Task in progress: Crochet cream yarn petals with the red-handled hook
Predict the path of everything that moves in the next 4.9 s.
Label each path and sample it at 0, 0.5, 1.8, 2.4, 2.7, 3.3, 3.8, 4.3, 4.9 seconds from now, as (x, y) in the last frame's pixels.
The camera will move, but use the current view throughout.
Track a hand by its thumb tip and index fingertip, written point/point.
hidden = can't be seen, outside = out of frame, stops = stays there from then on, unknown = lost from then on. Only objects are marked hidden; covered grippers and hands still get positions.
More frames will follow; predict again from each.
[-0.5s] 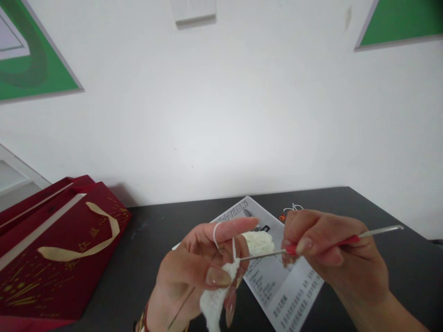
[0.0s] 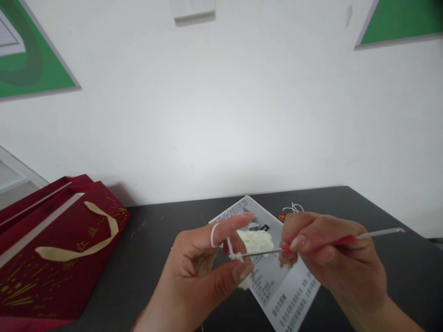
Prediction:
red-handled crochet hook: (321, 243) (319, 241) (345, 267) (340, 268) (333, 263) (331, 262) (352, 275) (280, 218) (276, 219)
cream crochet petal in progress on wire: (242, 277) (246, 280) (226, 324) (219, 325) (225, 331) outside outside (246, 259) (250, 253)
left hand: (249, 264)/(252, 220) (255, 259)/(247, 213) (249, 310)/(269, 239) (245, 324)/(270, 250) (249, 321)/(266, 242) (244, 317)/(263, 245) (247, 320)/(272, 259) (255, 251)/(249, 208) (257, 242)/(250, 207)
right hand: (319, 253)/(301, 248) (317, 247)/(301, 243) (346, 295)/(318, 286) (341, 294)/(313, 286) (328, 276)/(308, 267) (330, 273)/(309, 270) (346, 299)/(328, 292) (274, 207)/(266, 218) (271, 207)/(261, 217)

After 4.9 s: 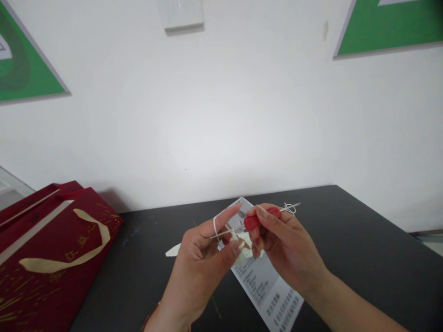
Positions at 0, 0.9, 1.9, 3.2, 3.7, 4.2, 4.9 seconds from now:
red-handled crochet hook: (262, 218) (261, 214) (251, 211) (225, 192) (198, 183) (221, 193) (256, 207)
cream crochet petal in progress on wire: (239, 251) (240, 251) (233, 240) (215, 228) (190, 225) (209, 231) (236, 241)
small bundle of cream yarn: (248, 245) (248, 245) (248, 245) (267, 223) (272, 204) (274, 205) (280, 209)
left hand: (246, 240)/(240, 207) (244, 236)/(237, 205) (234, 219)/(236, 203) (208, 202)/(203, 184) (179, 198)/(174, 177) unknown
right hand: (258, 206)/(249, 217) (256, 204)/(247, 212) (247, 207)/(238, 209) (273, 211)/(274, 205) (269, 208)/(269, 202) unknown

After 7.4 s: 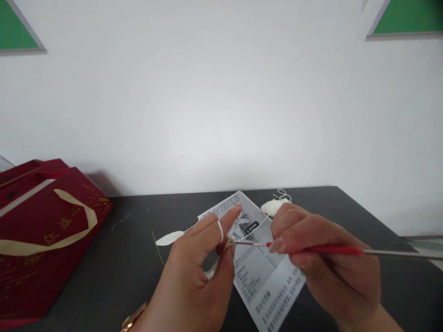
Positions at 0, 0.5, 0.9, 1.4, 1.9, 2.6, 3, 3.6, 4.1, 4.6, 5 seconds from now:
red-handled crochet hook: (318, 249) (292, 299) (298, 286) (294, 261) (297, 264) (261, 279) (292, 288) (390, 276) (371, 261) (338, 230) (295, 211)
cream crochet petal in progress on wire: (215, 266) (215, 262) (212, 248) (230, 226) (234, 243) (230, 249) (228, 257) (227, 308) outside (241, 321) (250, 294)
left hand: (232, 242)/(245, 210) (225, 235)/(237, 202) (226, 229)/(227, 194) (227, 216)/(202, 183) (224, 224)/(204, 183) (220, 232)/(205, 186) (224, 239)/(233, 197) (243, 279)/(258, 229) (254, 317)/(270, 248) (257, 291)/(272, 246) (246, 262)/(261, 231)
right hand: (287, 254)/(275, 253) (256, 292)/(245, 283) (258, 279)/(246, 263) (267, 252)/(253, 246) (270, 255)/(257, 253) (253, 281)/(235, 286) (291, 312)/(276, 300) (354, 283)/(328, 282) (360, 269)/(331, 281) (330, 219)/(319, 237) (288, 199)/(282, 215)

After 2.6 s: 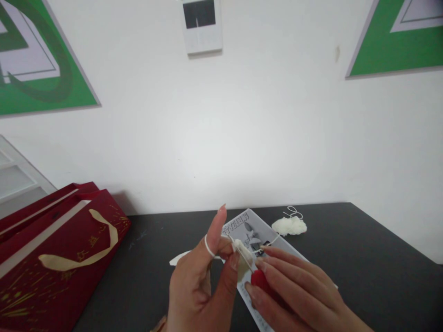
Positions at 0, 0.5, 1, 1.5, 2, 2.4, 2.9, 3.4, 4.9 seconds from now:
red-handled crochet hook: (270, 290) (291, 292) (355, 278) (345, 268) (324, 246) (294, 230) (279, 229) (285, 228) (306, 238)
cream crochet petal in progress on wire: (243, 261) (241, 268) (243, 311) (243, 329) (254, 323) (261, 300) (249, 273) (244, 292) (241, 303)
left hand: (234, 248)/(221, 209) (237, 254)/(243, 218) (255, 290)/(265, 245) (263, 313)/(276, 263) (266, 298)/(277, 260) (256, 274)/(267, 247) (251, 260)/(246, 223) (249, 260)/(245, 227) (246, 266)/(252, 230)
right hand: (263, 292)/(248, 296) (293, 313)/(278, 298) (332, 284)/(315, 284) (336, 274)/(319, 285) (318, 237)/(312, 252) (287, 219)/(284, 233) (273, 218)/(265, 227) (278, 217)/(273, 228) (295, 230)/(288, 240)

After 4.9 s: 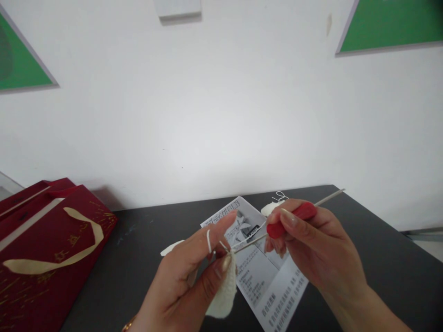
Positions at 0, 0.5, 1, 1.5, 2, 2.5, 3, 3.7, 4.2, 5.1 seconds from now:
red-handled crochet hook: (291, 219) (275, 217) (258, 220) (262, 217) (277, 226) (278, 264) (288, 240) (273, 229) (279, 235) (272, 222)
cream crochet petal in progress on wire: (224, 290) (232, 287) (236, 267) (227, 248) (237, 240) (221, 262) (211, 273) (211, 253) (218, 253) (230, 245)
left hand: (230, 252)/(237, 216) (239, 248)/(240, 209) (243, 245)/(243, 207) (229, 235)/(229, 206) (236, 233)/(220, 201) (231, 243)/(227, 206) (220, 251)/(213, 212) (221, 242)/(212, 206) (226, 241)/(213, 203) (235, 235)/(209, 193)
right hand: (280, 213)/(273, 223) (262, 208)/(260, 221) (251, 210)/(244, 220) (258, 208)/(249, 217) (262, 223)/(256, 222) (261, 259)/(247, 254) (278, 247)/(265, 243) (263, 225)/(256, 222) (267, 232)/(261, 229) (263, 214)/(260, 219)

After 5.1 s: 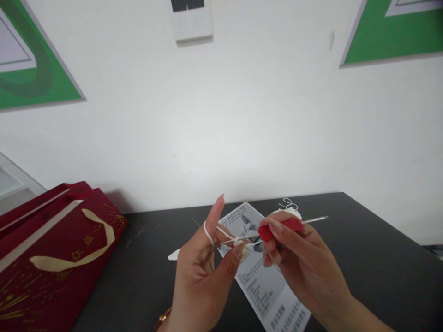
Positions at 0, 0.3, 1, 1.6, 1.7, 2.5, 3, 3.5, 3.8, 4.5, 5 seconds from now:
red-handled crochet hook: (280, 229) (286, 235) (286, 235) (274, 225) (274, 226) (263, 218) (271, 233) (285, 238) (345, 223) (327, 247) (350, 265)
cream crochet petal in progress on wire: (239, 250) (244, 243) (244, 245) (246, 252) (246, 250) (240, 236) (239, 236) (262, 258) (318, 262) (318, 301) (333, 325)
left hand: (244, 240)/(219, 199) (244, 234)/(212, 199) (242, 234)/(213, 199) (245, 243)/(222, 202) (245, 246)/(224, 205) (235, 233)/(222, 202) (237, 226)/(225, 200) (229, 220)/(228, 209) (203, 203)/(209, 204) (240, 203)/(280, 211) (163, 218)/(212, 184)
right hand: (271, 220)/(268, 226) (270, 229)/(269, 227) (271, 231)/(267, 226) (267, 213)/(263, 223) (266, 214)/(261, 223) (257, 210)/(252, 215) (243, 234)/(240, 227) (250, 248)/(253, 240) (298, 237)/(303, 231) (287, 272)/(289, 262) (303, 305)/(309, 286)

